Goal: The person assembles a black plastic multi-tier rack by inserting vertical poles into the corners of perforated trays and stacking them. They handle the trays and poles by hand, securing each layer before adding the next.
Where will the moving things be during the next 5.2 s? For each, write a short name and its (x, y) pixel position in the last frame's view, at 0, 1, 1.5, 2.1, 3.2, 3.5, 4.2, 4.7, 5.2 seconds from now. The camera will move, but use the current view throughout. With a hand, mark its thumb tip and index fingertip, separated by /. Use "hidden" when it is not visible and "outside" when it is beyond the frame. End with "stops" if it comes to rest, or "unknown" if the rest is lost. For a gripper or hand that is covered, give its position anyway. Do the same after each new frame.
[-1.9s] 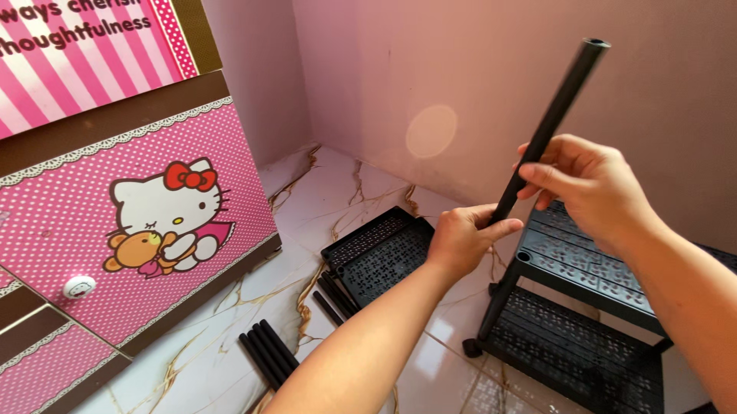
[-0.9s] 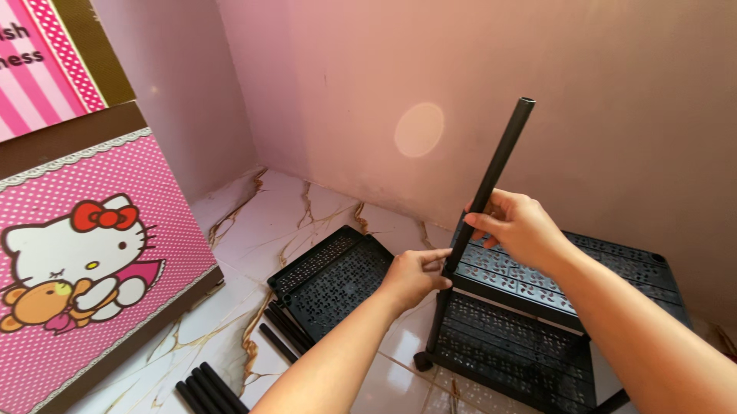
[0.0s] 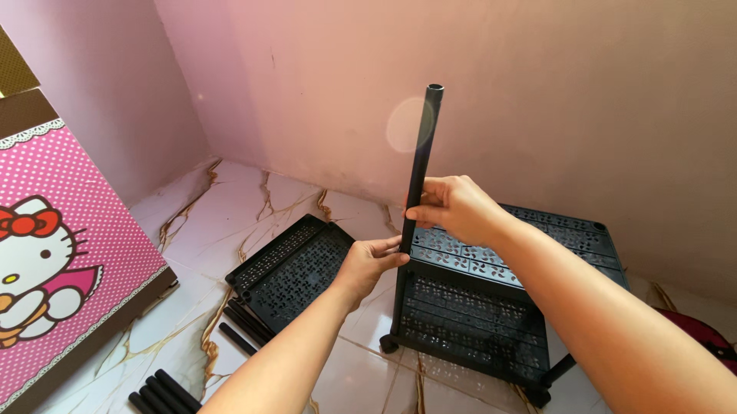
left hand: (407, 260)/(408, 235) (408, 261)/(405, 240) (408, 260)/(407, 242) (409, 262)/(405, 242) (412, 265)/(410, 246) (414, 262)/(414, 244) (411, 267)/(400, 230) (326, 262)/(323, 248) (267, 366)/(276, 355)
right hand: (409, 215)/(405, 208) (383, 164)/(411, 182) (396, 156)/(407, 181) (392, 181)/(406, 205) (401, 183)/(408, 198) (401, 179)/(422, 196) (389, 180)/(402, 167) (338, 257)/(339, 202) (305, 336)/(283, 301)

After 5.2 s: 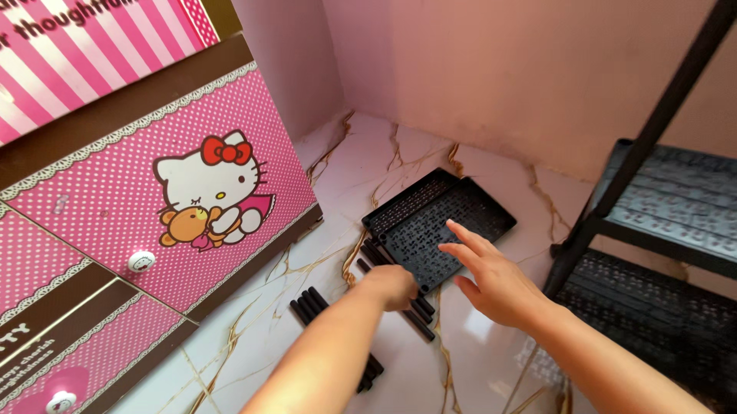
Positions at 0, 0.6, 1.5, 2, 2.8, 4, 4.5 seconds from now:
black plastic pole: (395, 300) (394, 289) (455, 247) (634, 206) outside outside outside
left hand: (403, 307)/(409, 299) (421, 339)/(419, 334) (477, 213)/(474, 188) (644, 140)/(642, 107) outside outside outside
right hand: (459, 283)/(440, 246) (495, 284)/(465, 257) (496, 262)/(488, 229) (578, 194)/(563, 193) outside outside outside

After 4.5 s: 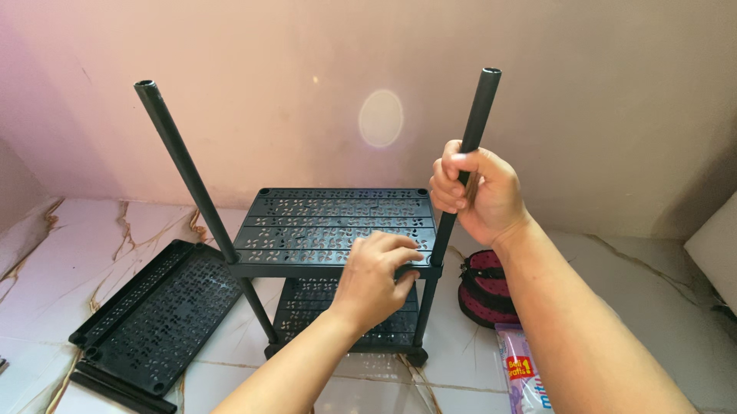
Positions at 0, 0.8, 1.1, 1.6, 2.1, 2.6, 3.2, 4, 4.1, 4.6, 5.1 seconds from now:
black plastic pole: (463, 167) (461, 176) (467, 174) (455, 180) (462, 175) (461, 179) (464, 174) (464, 175) (464, 174) (466, 176) (482, 167)
left hand: (414, 275)/(418, 261) (402, 261)/(416, 268) (402, 259)/(417, 266) (383, 256)/(398, 267) (385, 259)/(403, 266) (379, 254)/(399, 264) (359, 252)/(376, 261) (358, 250)/(380, 261) (358, 250)/(381, 261) (358, 251)/(380, 262) (324, 251)/(284, 261)
right hand: (459, 159)/(461, 175) (449, 176)/(471, 191) (443, 170)/(464, 189) (435, 187)/(450, 208) (429, 182)/(449, 213) (430, 181)/(437, 212) (486, 164)/(451, 213) (480, 174)/(443, 232) (482, 173)/(449, 231) (479, 186)/(445, 224) (482, 198)/(472, 204)

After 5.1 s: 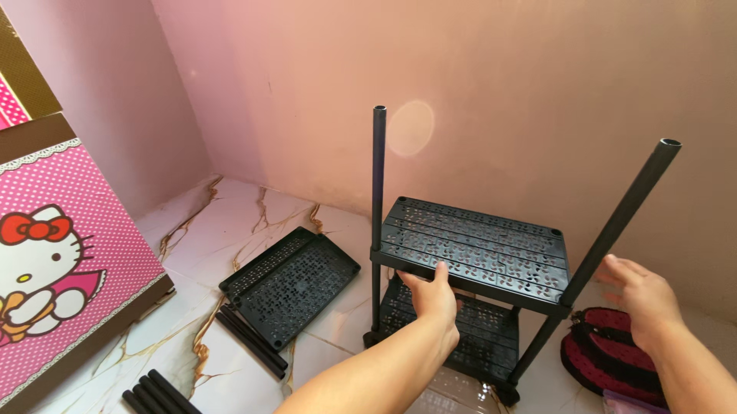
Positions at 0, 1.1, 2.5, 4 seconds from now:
black plastic pole: (378, 178) (398, 154) (481, 130) (453, 160)
black plastic pole: (617, 223) (551, 275) (439, 201) (412, 208)
black wheeled two-tier rack: (463, 282) (475, 305) (482, 278) (464, 281)
left hand: (441, 266)/(398, 266) (423, 255)/(425, 256) (429, 311)/(432, 294) (280, 359)/(286, 359)
right hand: (612, 255)/(596, 259) (557, 276)/(549, 284) (540, 274)/(527, 279) (402, 282)/(407, 265)

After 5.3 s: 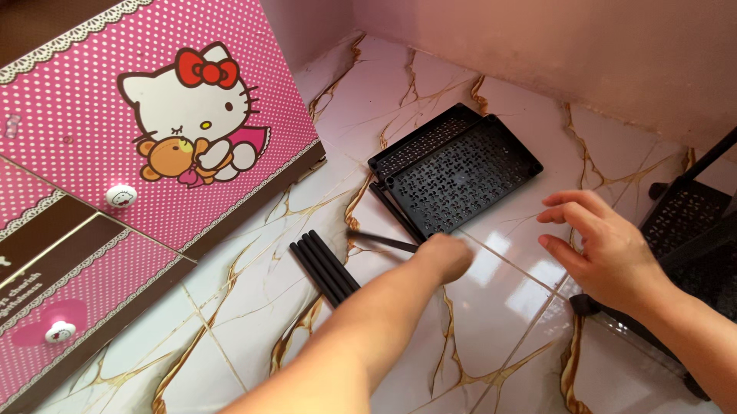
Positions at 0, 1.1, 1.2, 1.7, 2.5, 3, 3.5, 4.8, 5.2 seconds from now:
black plastic pole: (403, 246) outside outside outside outside hidden hidden outside outside
left hand: (457, 261)/(456, 265) (730, 118)/outside outside (693, 324)/(681, 345) outside outside outside outside outside
right hand: (544, 241)/(547, 225) outside/(711, 169) outside outside outside outside outside outside outside

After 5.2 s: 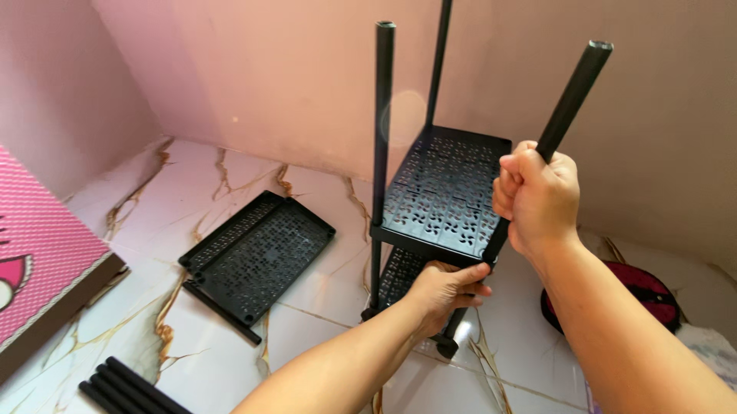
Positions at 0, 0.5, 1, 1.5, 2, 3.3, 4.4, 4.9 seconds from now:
black plastic pole: (440, 55) (440, 55) (440, 55) (440, 55) (486, 41) (571, 79) (577, 103) (590, 110)
black plastic pole: (381, 124) (381, 124) (381, 124) (381, 124) (346, 108) (355, 77) (347, 74) (364, 69)
black plastic pole: (544, 155) (534, 159) (519, 167) (526, 159) (471, 157) (359, 143) (300, 124) (309, 112)
black wheeled two-tier rack: (440, 228) (440, 228) (440, 228) (437, 233) (445, 234) (450, 248) (425, 258) (426, 257)
left hand: (485, 268)/(485, 271) (481, 269)/(486, 277) (478, 263)/(482, 276) (441, 236)/(433, 243) (406, 227)/(403, 222) (359, 206)/(366, 222) (316, 198)/(332, 213) (313, 202)/(327, 199)
right hand: (510, 159)/(531, 183) (484, 194)/(514, 221) (477, 180)/(490, 217) (599, 156)/(494, 178) (558, 184)/(529, 195) (581, 218)/(574, 226) (540, 248)/(533, 259) (543, 249)/(545, 261)

